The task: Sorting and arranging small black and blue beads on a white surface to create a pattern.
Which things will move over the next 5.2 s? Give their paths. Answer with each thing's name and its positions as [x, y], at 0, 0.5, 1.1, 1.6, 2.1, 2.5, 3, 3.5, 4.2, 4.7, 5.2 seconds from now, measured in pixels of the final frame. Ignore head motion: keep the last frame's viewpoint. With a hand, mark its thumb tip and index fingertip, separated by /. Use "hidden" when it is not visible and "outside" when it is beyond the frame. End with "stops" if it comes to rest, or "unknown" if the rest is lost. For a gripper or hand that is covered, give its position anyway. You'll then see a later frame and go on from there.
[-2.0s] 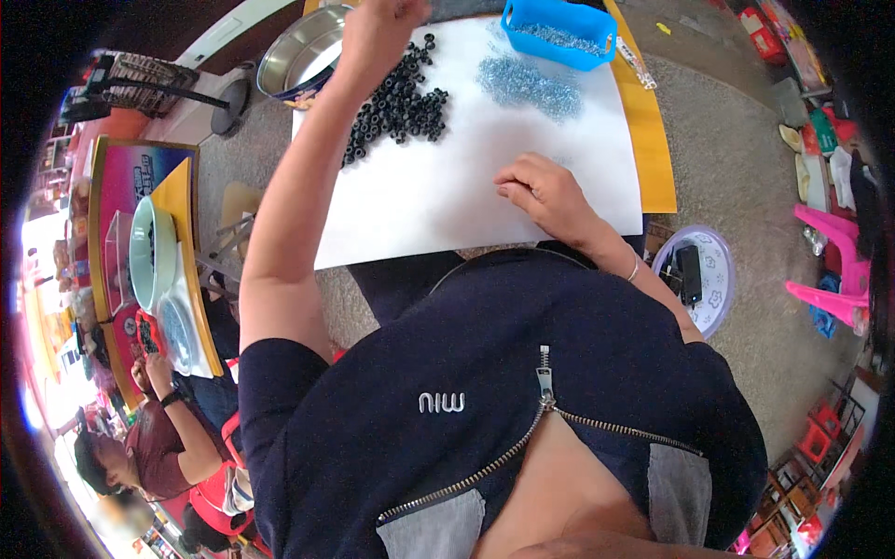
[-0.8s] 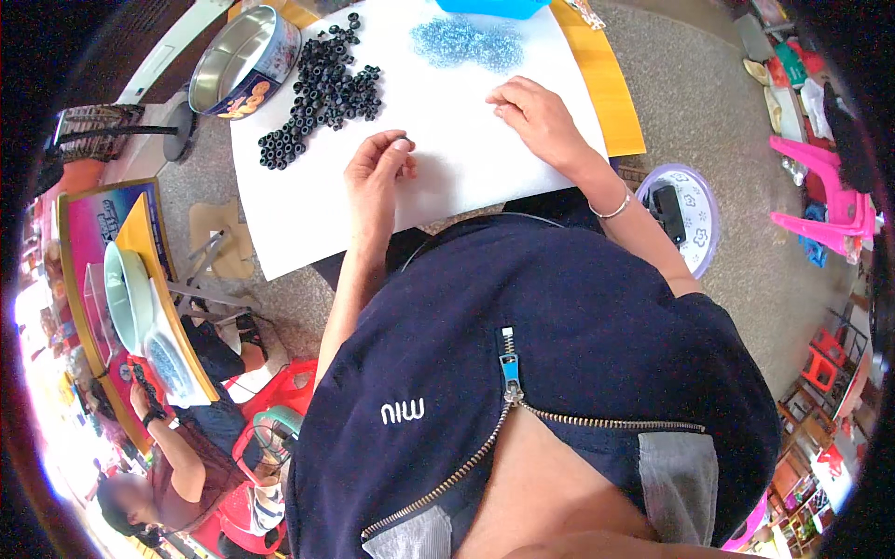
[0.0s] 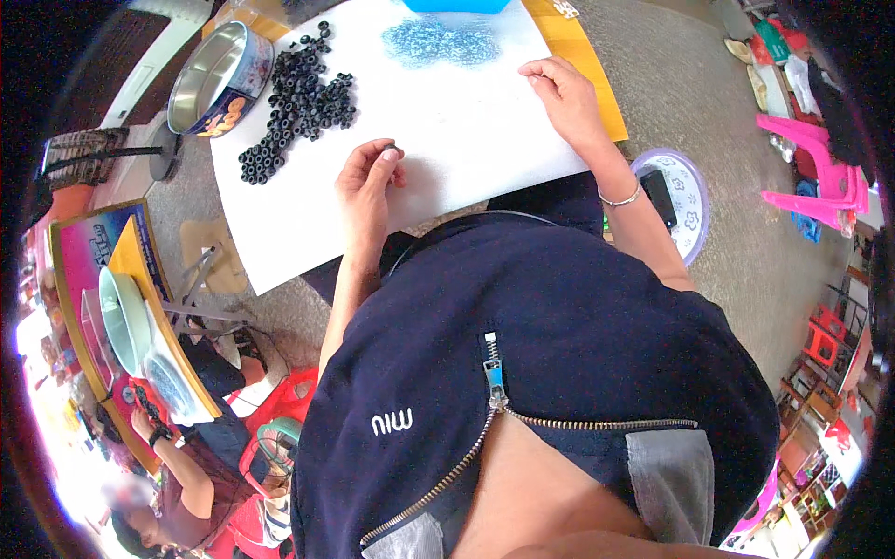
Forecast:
black ring bead: [396, 148] [380, 146] [371, 148] [371, 149] [367, 151] [340, 158] [344, 156] [350, 140] [355, 144] [375, 157] hidden
small black cap bead: hidden hidden hidden hidden hidden hidden [349, 112] [351, 131] hidden hidden hidden
left hand: [391, 152]/[392, 142] [372, 148]/[384, 134] [355, 155]/[370, 133] [363, 153]/[373, 137] [354, 156]/[362, 142] [329, 166]/[339, 148] [334, 163]/[343, 146] [337, 148]/[349, 130] [347, 149]/[355, 136] [369, 158]/[379, 147] [374, 154]/[392, 147]
right hand: [528, 82]/[525, 74] [506, 102]/[504, 94] [394, 131]/[383, 124] [383, 148]/[376, 143] [378, 144]/[371, 138] [359, 128]/[353, 123] [362, 115]/[351, 109] [359, 129]/[351, 124] [369, 141]/[356, 133] [382, 158]/[375, 150] [387, 163]/[383, 151]

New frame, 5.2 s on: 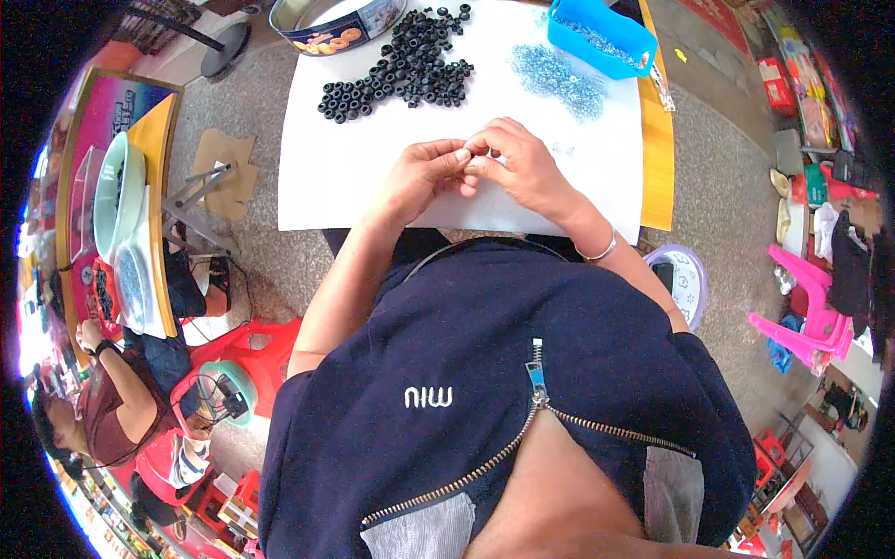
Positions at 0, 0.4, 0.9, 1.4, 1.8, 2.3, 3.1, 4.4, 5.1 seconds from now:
black ring bead: hidden hidden hidden hidden hidden [425, 117] [426, 120] [482, 153] [466, 146]
left hand: [463, 148]/[477, 149] [430, 120]/[449, 119] [459, 128]/[470, 116] [434, 140]/[446, 133] [426, 94]/[421, 85] [411, 124]/[409, 102] [419, 129]/[420, 112] [474, 155]/[481, 146] [450, 149]/[462, 139]
right hand: [475, 162]/[476, 150] [488, 152]/[487, 146] [476, 144]/[472, 127] outside [499, 115]/[498, 109] [548, 156]/[545, 148] [567, 155]/[566, 147] [495, 154]/[496, 149] [493, 142]/[482, 137]

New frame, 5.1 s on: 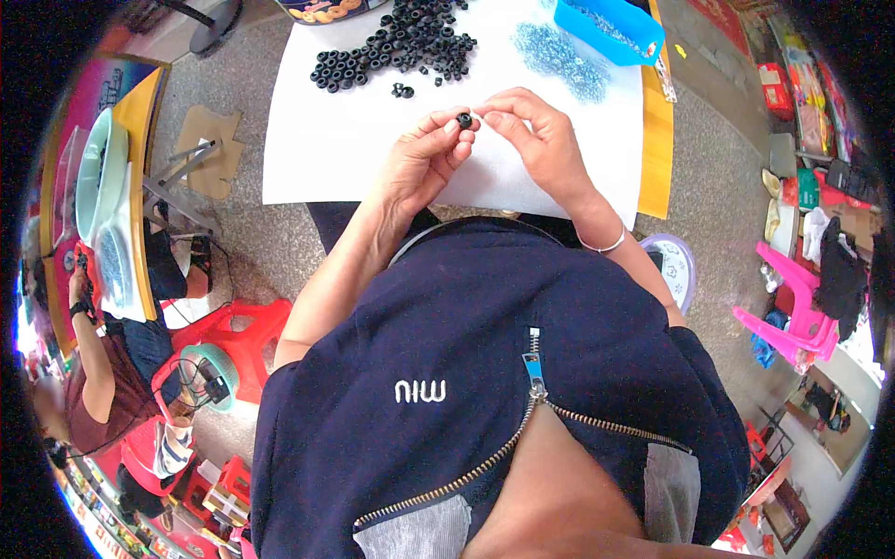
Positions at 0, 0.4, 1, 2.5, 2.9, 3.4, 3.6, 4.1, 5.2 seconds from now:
black ring bead: [464, 120] [434, 124] [432, 109] hidden [439, 113] [429, 100] [460, 115] hidden hidden
small black cap bead: hidden [448, 76] [438, 98] hidden hidden hidden hidden hidden hidden
left hand: [448, 123]/[461, 113] [421, 128]/[437, 112] [420, 113]/[432, 99] [447, 117]/[465, 117] [428, 106]/[451, 102] [417, 96]/[442, 88] [452, 112]/[467, 99] [414, 97]/[412, 86] [392, 99]/[394, 86]
right hand: [494, 117]/[483, 111] [460, 83]/[458, 78] [445, 101]/[445, 89] [462, 131]/[463, 119] [483, 120]/[485, 112] [488, 127]/[491, 118] [482, 129]/[481, 111] [512, 1]/outside [560, 119]/[559, 112]

